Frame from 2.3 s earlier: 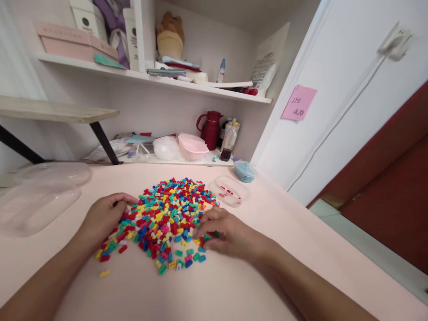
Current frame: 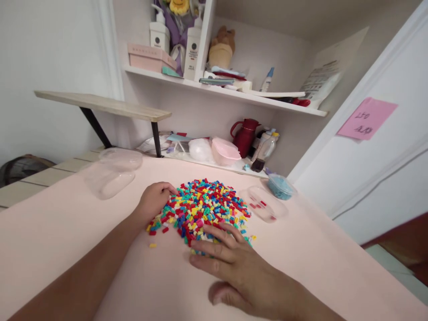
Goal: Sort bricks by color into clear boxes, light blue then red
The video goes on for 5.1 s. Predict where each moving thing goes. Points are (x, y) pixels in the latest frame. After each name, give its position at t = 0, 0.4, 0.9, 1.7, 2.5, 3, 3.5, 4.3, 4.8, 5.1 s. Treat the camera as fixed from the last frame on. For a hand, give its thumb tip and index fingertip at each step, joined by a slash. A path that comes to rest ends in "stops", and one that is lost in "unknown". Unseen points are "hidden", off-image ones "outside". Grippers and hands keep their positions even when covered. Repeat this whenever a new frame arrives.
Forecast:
red brick: hidden hidden (224, 241) (240, 223) (270, 201) hidden hidden hidden hidden hidden
right hand: (213, 305)/(192, 262) (227, 241)/(220, 247) (226, 246)/(220, 241) (241, 224)/(242, 223) (274, 197)/(267, 189) (300, 189)/(289, 201) (242, 223)/(231, 212) (233, 236)/(226, 228) (238, 232)/(228, 226) (233, 233)/(227, 230)

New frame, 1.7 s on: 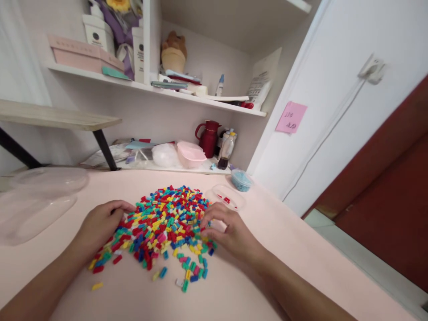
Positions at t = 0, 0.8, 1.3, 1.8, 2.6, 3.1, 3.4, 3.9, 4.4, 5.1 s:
red brick: (201, 230) (229, 200) hidden hidden hidden hidden hidden hidden hidden hidden
red brick: hidden hidden hidden hidden hidden hidden (195, 237) (223, 195) hidden hidden
right hand: (201, 230)/(203, 229) (231, 195)/(226, 189) (249, 184)/(243, 196) (205, 228)/(193, 220) (199, 243)/(192, 237) (204, 238)/(193, 234) (199, 240)/(193, 238) (228, 198)/(225, 197) (210, 217)/(202, 216) (201, 235)/(190, 230)

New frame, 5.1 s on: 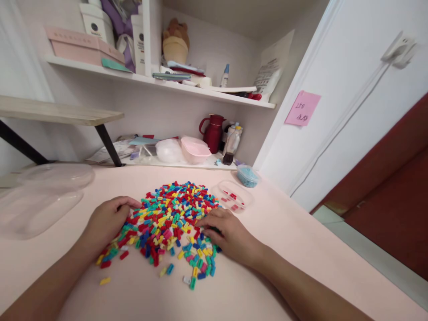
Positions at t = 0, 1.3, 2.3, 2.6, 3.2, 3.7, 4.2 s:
red brick: (197, 229) hidden (243, 184) hidden hidden hidden hidden
right hand: (207, 232)/(195, 227) (203, 235)/(195, 233) (247, 185)/(243, 185) (243, 190)/(235, 184) (197, 256)/(185, 247) (203, 243)/(200, 246) (211, 233)/(203, 224)

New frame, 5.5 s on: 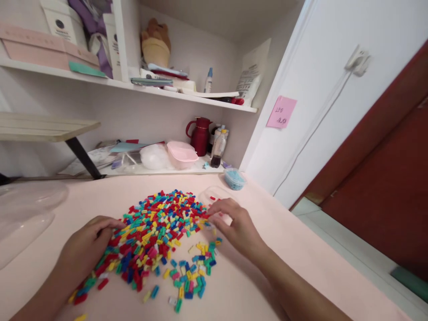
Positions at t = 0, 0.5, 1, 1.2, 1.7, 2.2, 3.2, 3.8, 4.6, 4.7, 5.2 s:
red brick: (206, 215) (212, 200) hidden hidden hidden hidden hidden hidden hidden hidden hidden
right hand: (211, 218)/(209, 218) (221, 207)/(216, 203) outside/(154, 273) (184, 274)/(170, 267) (190, 251)/(178, 239) (202, 251)/(193, 255) (196, 246)/(180, 245) (196, 244)/(181, 241) (198, 239)/(186, 236) (199, 237)/(189, 235) (193, 250)/(187, 242)

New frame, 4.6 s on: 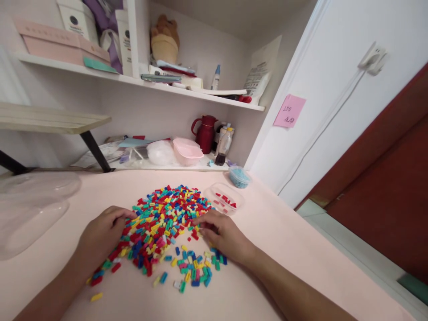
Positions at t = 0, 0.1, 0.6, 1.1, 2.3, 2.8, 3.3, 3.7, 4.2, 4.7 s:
red brick: (195, 235) (195, 235) (195, 235) (195, 235) (195, 235) (193, 238) (202, 222) (228, 199) hidden hidden
right hand: (204, 232)/(192, 228) (205, 230)/(195, 228) (199, 242)/(193, 234) (199, 239)/(197, 242) (199, 236)/(187, 231) (198, 241)/(190, 239) (208, 222)/(208, 223) (233, 196)/(226, 191) (195, 240)/(183, 234) (194, 242)/(187, 243)

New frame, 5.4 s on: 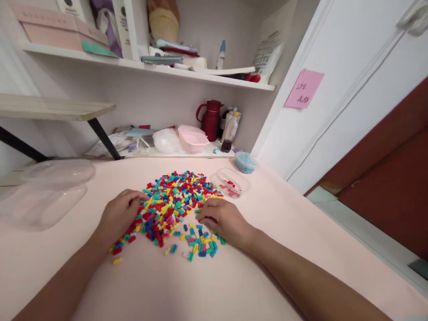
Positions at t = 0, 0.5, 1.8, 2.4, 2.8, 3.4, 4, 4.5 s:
right hand: (201, 219)/(198, 223) (202, 219)/(199, 224) (202, 219)/(199, 224) (202, 219)/(200, 223) (202, 219)/(199, 224) (202, 219)/(199, 223) (240, 179)/(235, 179) (243, 177)/(236, 169)

